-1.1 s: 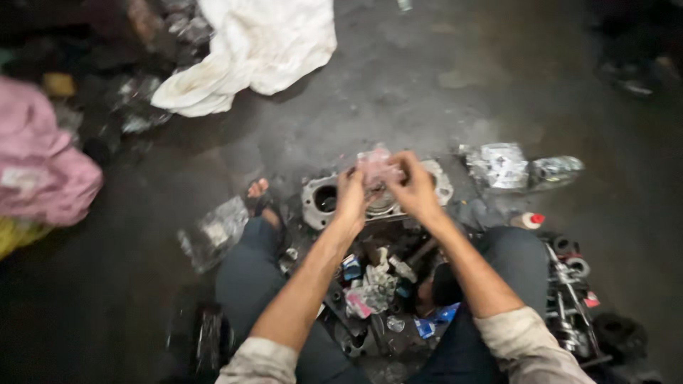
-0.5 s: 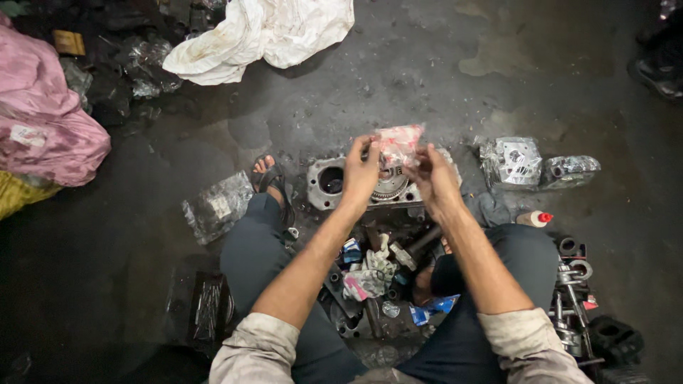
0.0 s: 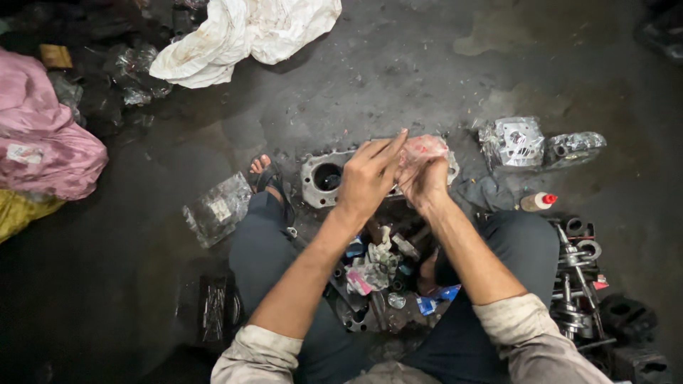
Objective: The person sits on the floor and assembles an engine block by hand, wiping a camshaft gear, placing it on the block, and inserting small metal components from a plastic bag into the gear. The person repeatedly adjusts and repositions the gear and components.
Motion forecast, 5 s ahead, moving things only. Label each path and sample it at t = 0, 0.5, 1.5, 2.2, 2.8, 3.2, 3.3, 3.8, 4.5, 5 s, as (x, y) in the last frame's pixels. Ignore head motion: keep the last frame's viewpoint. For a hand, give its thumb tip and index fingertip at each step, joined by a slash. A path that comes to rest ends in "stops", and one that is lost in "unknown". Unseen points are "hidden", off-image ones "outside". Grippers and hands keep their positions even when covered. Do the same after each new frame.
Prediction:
clear plastic bag with red print: (420, 151) (428, 162) (383, 131) (395, 158) (360, 216) (340, 249) stops
handful of small metal pins: hidden hidden (408, 177) hidden hidden (425, 169) (424, 169) hidden hidden hidden
left hand: (398, 157)/(405, 132) (401, 169)/(413, 148) (357, 120)/(356, 111) (375, 138)/(377, 125) (400, 184)/(405, 173) (374, 158)/(372, 151) (366, 165)/(367, 158) (357, 183)/(364, 177) (362, 184)/(361, 176) (365, 185)/(340, 150)
right hand: (430, 142)/(413, 142) (425, 147)/(412, 148) (419, 149)/(391, 143) (427, 149)/(403, 140) (413, 159)/(397, 161) (432, 152)/(424, 150) (431, 152)/(422, 151) (469, 135)/(460, 157) (456, 135)/(447, 156) (445, 140)/(438, 159)

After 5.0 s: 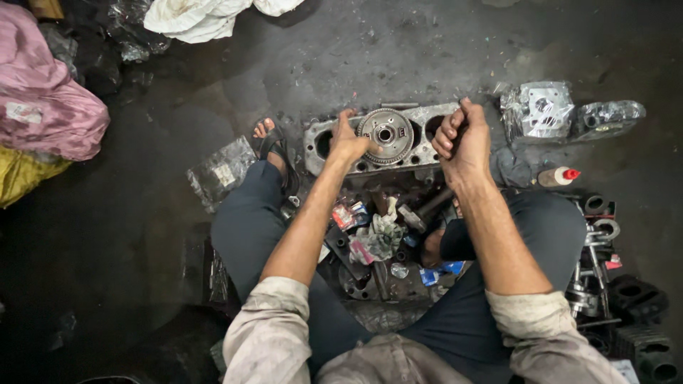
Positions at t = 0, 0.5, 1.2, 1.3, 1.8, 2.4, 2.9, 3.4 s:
left hand: (377, 151)/(352, 112) (399, 128)/(403, 113) (427, 135)/(427, 122) (419, 114)/(417, 104) (386, 107)/(384, 102) (378, 116)/(380, 112) stops
right hand: (467, 101)/(458, 123) (451, 116)/(429, 119) (438, 116)/(423, 111) (442, 117)/(432, 105) (453, 106)/(450, 102) (457, 103)/(450, 101) (454, 103)/(447, 102) (449, 103)/(443, 102)

